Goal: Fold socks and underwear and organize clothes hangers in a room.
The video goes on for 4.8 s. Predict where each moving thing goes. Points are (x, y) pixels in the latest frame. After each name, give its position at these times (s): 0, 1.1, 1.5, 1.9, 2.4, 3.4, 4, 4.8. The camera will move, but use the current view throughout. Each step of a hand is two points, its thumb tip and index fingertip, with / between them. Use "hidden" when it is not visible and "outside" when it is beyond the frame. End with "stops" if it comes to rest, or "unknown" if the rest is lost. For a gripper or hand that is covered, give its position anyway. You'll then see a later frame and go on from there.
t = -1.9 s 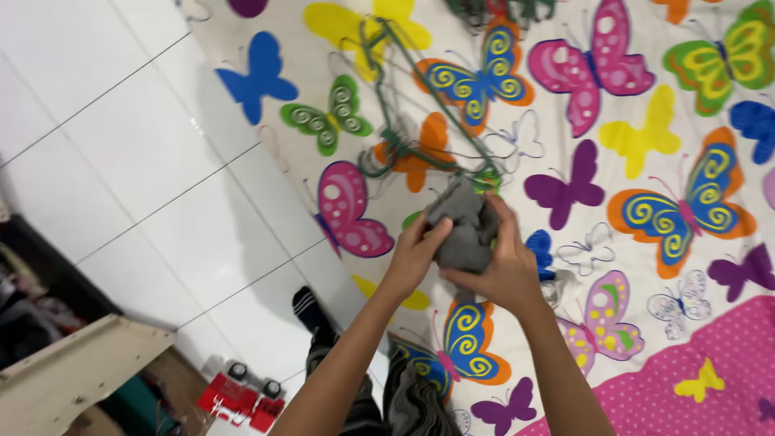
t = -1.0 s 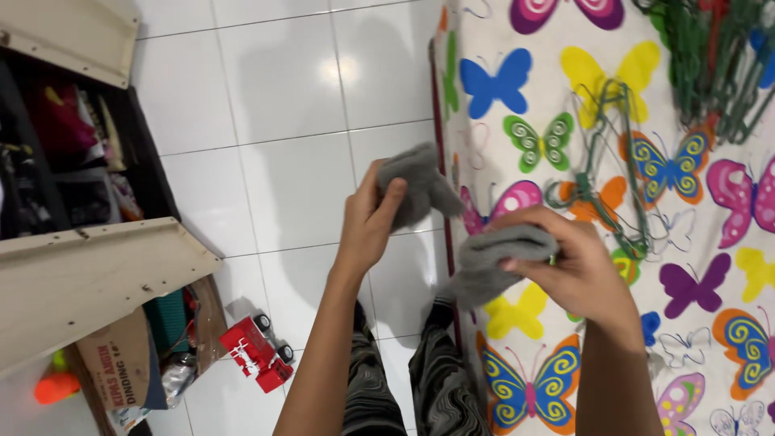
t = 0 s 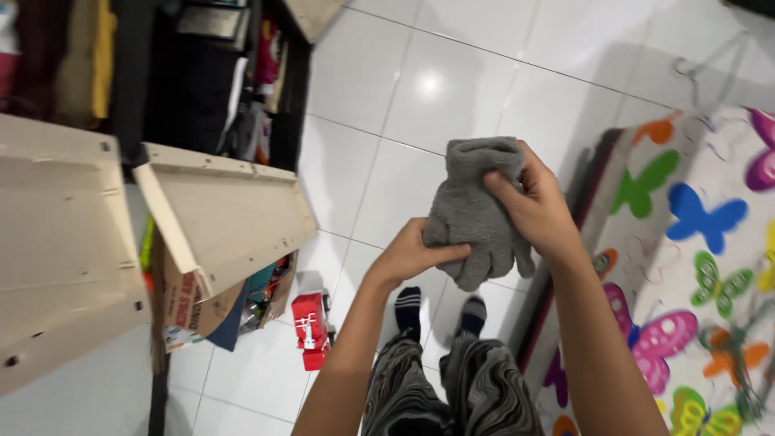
gray knit glove: (475, 220) (199, 138) (223, 137) (223, 137) (223, 137) hidden hidden hidden
gray knit glove: (481, 208) (199, 138) (223, 137) (223, 137) (223, 137) hidden hidden hidden
left hand: (466, 259)/(460, 231) (182, 166)/(189, 159) (162, 167)/(157, 176) (379, 137)/(358, 104) (490, 173)/(479, 135) (654, 338)/(675, 315) outside unknown
right hand: (486, 176)/(486, 162) (358, 103)/(355, 98) (357, 109)/(357, 101) (395, 129)/(395, 122) (518, 148)/(519, 139) (736, 411)/(740, 408) unknown

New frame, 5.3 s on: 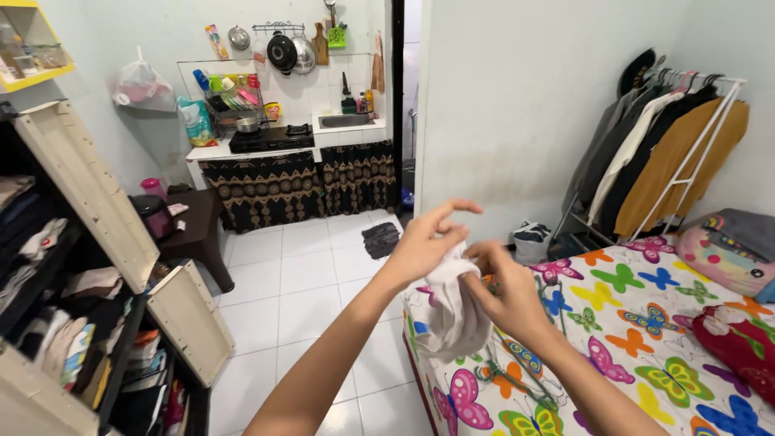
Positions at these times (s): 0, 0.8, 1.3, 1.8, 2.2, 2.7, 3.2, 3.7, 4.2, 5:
white undergarment: (453, 305) (474, 307) (439, 223) (402, 272) (437, 297) (413, 282) (444, 211) (442, 179) (326, 253) (387, 279)
left hand: (464, 232)/(478, 211) (529, 274)/(540, 262) (304, 193)/(308, 176) (446, 216)/(480, 192) (355, 279)/(336, 263) (329, 300)/(320, 295) (300, 175)/(306, 170) (300, 140)/(295, 119) (336, 158)/(351, 147) (285, 289)/(285, 255)
right hand: (466, 275)/(472, 257) (496, 275)/(502, 273) (561, 230)/(558, 224) (441, 261)/(431, 243) (490, 214)/(496, 220) (505, 272)/(508, 266) (559, 178)/(559, 184) (562, 136)/(584, 98) (391, 305)/(390, 244) (480, 225)/(480, 225)

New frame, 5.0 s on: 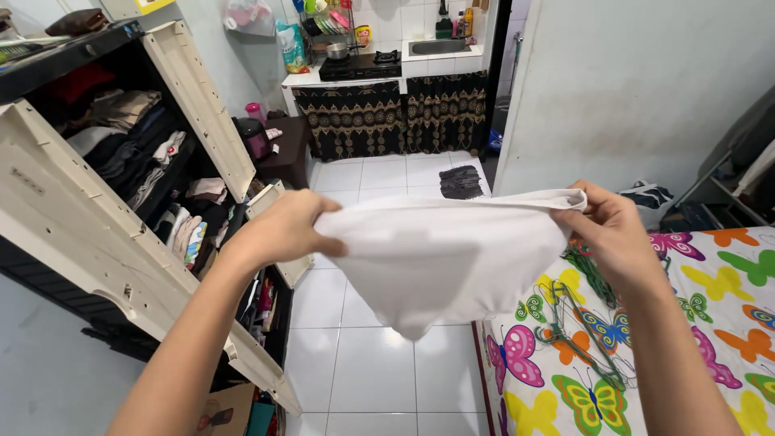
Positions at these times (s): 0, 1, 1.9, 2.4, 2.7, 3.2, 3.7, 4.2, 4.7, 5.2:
white undergarment: (446, 257) (514, 289) (475, 257) (503, 248) (487, 265) (461, 248) (440, 249) (426, 245) (414, 299) (430, 283)
left hand: (341, 256)/(343, 222) (454, 265)/(464, 265) (410, 230)/(403, 209) (411, 230)/(403, 224) (428, 220)/(426, 225) (464, 228)/(437, 196) (463, 221)/(459, 211) (387, 280)/(410, 290) (391, 268)/(426, 266) (382, 264)/(431, 254)
right hand: (559, 208)/(559, 209) (558, 286)/(550, 281) (548, 248)/(544, 233) (596, 229)/(600, 229) (547, 211)/(551, 219) (479, 226)/(485, 214) (464, 224)/(458, 197) (426, 212)/(419, 204) (414, 349)/(411, 346) (416, 254)/(425, 246)

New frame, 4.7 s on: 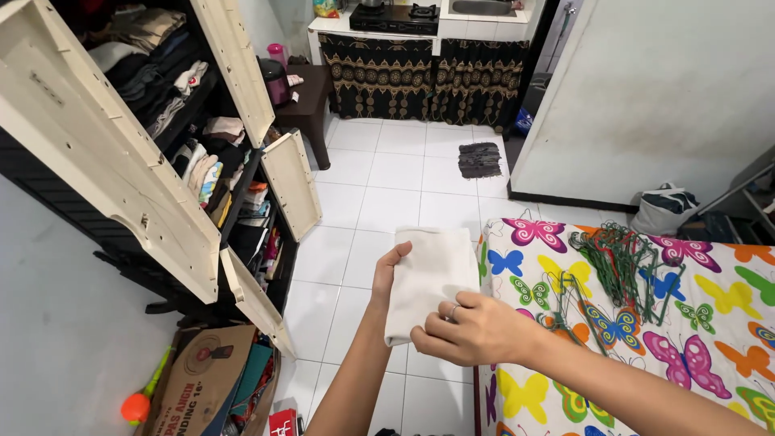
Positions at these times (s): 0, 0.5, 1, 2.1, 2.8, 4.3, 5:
white undergarment: (431, 281) (449, 266) (419, 252) (328, 183) (274, 224) hidden hidden
left hand: (409, 245)/(445, 248) (401, 240)/(454, 237) (375, 228)/(398, 236) (303, 186)/(319, 186) (270, 221)/(258, 225) (208, 212)/(198, 225) (382, 202)/(380, 188)
right hand: (426, 332)/(424, 330) (438, 235)/(449, 227) (404, 228)/(413, 235) (319, 158)/(323, 166) (302, 193)/(306, 191) (303, 206)/(303, 208) (410, 195)/(414, 193)

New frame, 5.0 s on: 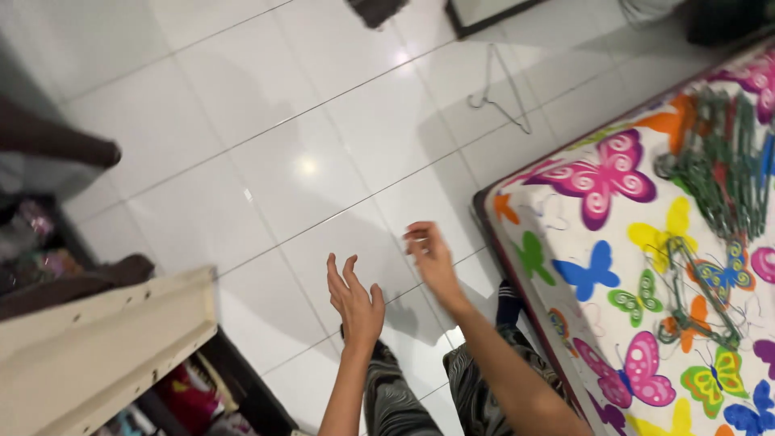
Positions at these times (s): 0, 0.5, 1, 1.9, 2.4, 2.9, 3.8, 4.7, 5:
large bundle of green and red hangers: (721, 163) (721, 163) (721, 163) (682, 131) (669, 135) (674, 119) (655, 128) (636, 125) (637, 120)
left hand: (373, 286)/(351, 258) (545, 226)/(539, 211) (594, 181)/(567, 165) (614, 167)/(584, 164) (613, 162)/(590, 159) (687, 191)/(652, 145) (656, 176)/(633, 154) (632, 189)/(614, 171) (631, 186)/(612, 172)
right hand: (411, 242)/(411, 230) (693, 205)/(718, 195) (676, 191)/(729, 167) (651, 166)/(682, 147) (625, 191)/(647, 173) (619, 196)/(626, 173) (637, 197)/(629, 185) (617, 212)/(627, 170) (634, 212)/(650, 169)

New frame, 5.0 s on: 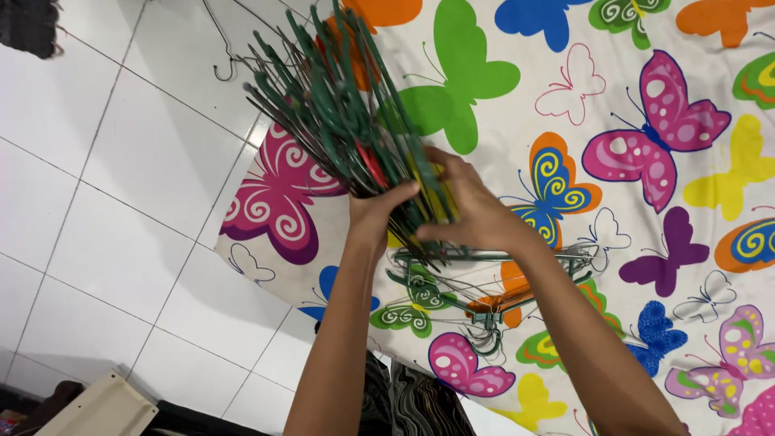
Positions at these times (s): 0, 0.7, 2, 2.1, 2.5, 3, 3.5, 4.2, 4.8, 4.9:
large bundle of green and red hangers: (341, 127) (341, 133) (448, 80) (453, 74) (346, 95) (263, 143) (142, 137) (165, 35) outside outside
small bundle of green and wire hangers: (490, 285) (490, 285) (562, 264) (556, 269) (601, 332) (140, 115) outside outside outside outside
thin dark wire hanger: (230, 36) (230, 36) (230, 36) (230, 36) (230, 36) (230, 36) (230, 36) (230, 36) (328, 63) (341, 41)
left hand: (415, 191)/(397, 165) (400, 194)/(378, 154) (492, 151)/(470, 113) (496, 155)/(468, 113) (403, 164)/(367, 127) (320, 214)/(307, 192) (161, 177)/(167, 131) (191, 62)/(190, 57) outside outside
right hand: (418, 247)/(425, 156) (517, 309)/(515, 274) (524, 303)/(514, 281) (522, 302)/(513, 285) (564, 361)/(562, 350) (309, 208)/(334, 168) (146, 145)/(205, 131) (299, 45)/(304, 45) (316, 80)/(320, 86) (339, 74)/(341, 85)

